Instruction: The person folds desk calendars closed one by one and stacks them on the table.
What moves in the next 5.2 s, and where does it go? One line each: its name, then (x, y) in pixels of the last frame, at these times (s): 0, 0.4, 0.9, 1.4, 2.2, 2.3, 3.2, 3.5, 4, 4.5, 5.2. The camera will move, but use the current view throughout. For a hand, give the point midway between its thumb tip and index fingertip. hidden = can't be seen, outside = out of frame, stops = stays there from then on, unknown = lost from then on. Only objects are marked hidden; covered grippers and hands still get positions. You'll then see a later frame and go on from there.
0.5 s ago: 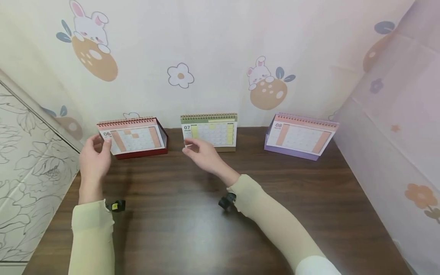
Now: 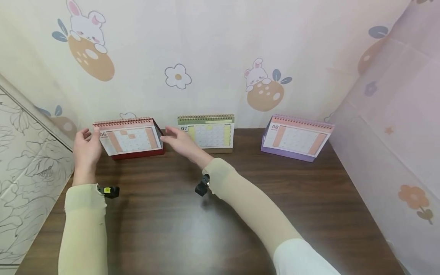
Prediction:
right hand: (168, 131) (163, 128) (159, 127) (158, 127) (156, 128) (155, 128) (156, 126) (156, 125) (157, 123) (157, 118) (158, 124)

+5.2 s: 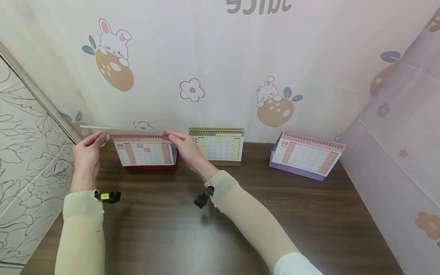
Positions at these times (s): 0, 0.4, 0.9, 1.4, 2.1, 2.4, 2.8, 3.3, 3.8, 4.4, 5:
red desk calendar: (142, 150) (137, 150) (140, 153) (143, 152) (144, 152) (144, 152) (144, 152) (144, 152) (144, 152) (141, 153) (143, 159)
left hand: (109, 131) (110, 140) (113, 150) (122, 151) (121, 149) (119, 146) (119, 144) (120, 143) (118, 139) (115, 140) (117, 147)
right hand: (171, 133) (173, 138) (173, 143) (174, 147) (178, 146) (177, 147) (175, 146) (176, 146) (175, 149) (173, 150) (178, 157)

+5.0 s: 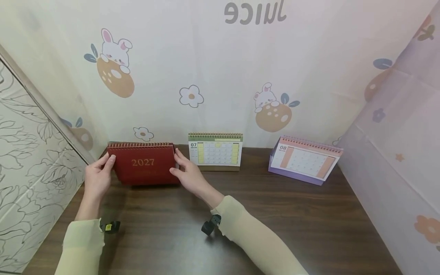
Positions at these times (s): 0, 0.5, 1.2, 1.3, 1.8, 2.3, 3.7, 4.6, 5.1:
red desk calendar: (143, 163) (156, 170) (195, 180) (200, 182) (221, 188) (222, 195) (222, 196) (222, 196) (222, 190)
left hand: (117, 152) (128, 160) (168, 170) (174, 172) (195, 178) (198, 184) (199, 204) (198, 209) (197, 205)
right hand: (178, 161) (192, 167) (233, 180) (239, 181) (260, 188) (262, 188) (257, 211) (256, 212) (257, 206)

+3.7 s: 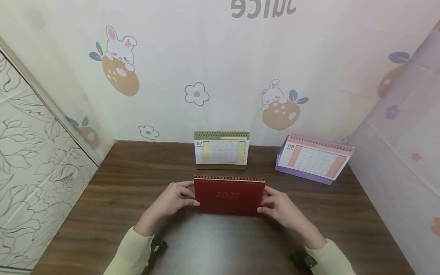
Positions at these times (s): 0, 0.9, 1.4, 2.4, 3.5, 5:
red desk calendar: (228, 196) (228, 195) (228, 190) (227, 200) (228, 207) (228, 208)
left hand: (205, 203) (204, 209) (203, 205) (205, 200) (204, 211) (229, 223)
right hand: (264, 211) (263, 212) (264, 207) (264, 208) (265, 215) (248, 222)

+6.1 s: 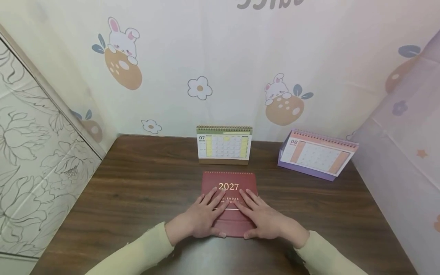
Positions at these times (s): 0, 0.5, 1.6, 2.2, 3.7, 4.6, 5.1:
red desk calendar: (230, 203) (229, 204) (227, 208) (211, 210) (153, 203) (150, 201) (144, 200)
left hand: (235, 219) (220, 204) (210, 208) (193, 211) unknown
right hand: (245, 220) (261, 203) (264, 215) (247, 218) (188, 207) (186, 207) (216, 179)

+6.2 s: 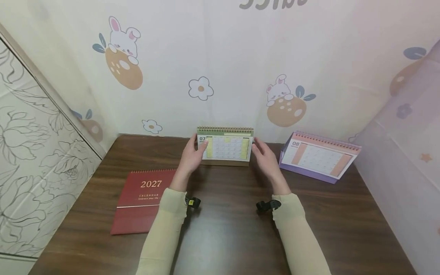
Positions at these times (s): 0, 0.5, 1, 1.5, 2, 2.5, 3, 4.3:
right hand: (262, 141) (261, 141) (263, 141) (264, 140) (264, 136) (266, 134) (268, 132) (268, 141)

